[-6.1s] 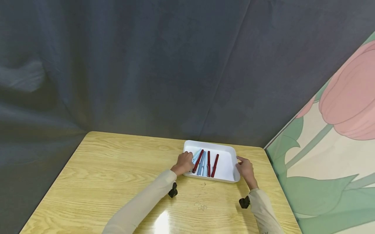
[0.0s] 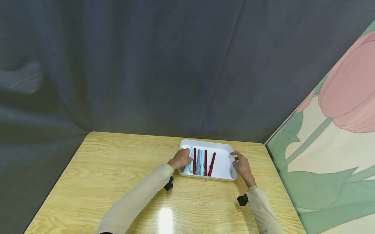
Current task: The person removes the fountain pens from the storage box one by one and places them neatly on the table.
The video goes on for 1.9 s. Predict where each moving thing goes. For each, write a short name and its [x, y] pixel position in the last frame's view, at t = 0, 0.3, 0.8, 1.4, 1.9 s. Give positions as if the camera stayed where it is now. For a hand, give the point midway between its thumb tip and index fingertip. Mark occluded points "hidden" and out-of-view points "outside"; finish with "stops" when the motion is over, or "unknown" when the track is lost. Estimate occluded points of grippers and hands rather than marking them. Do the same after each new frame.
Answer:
light blue fountain pen: [192, 161] [192, 161] [192, 160] [193, 154] [190, 150]
light blue fountain pen: [187, 162] [185, 165] [184, 166] stops

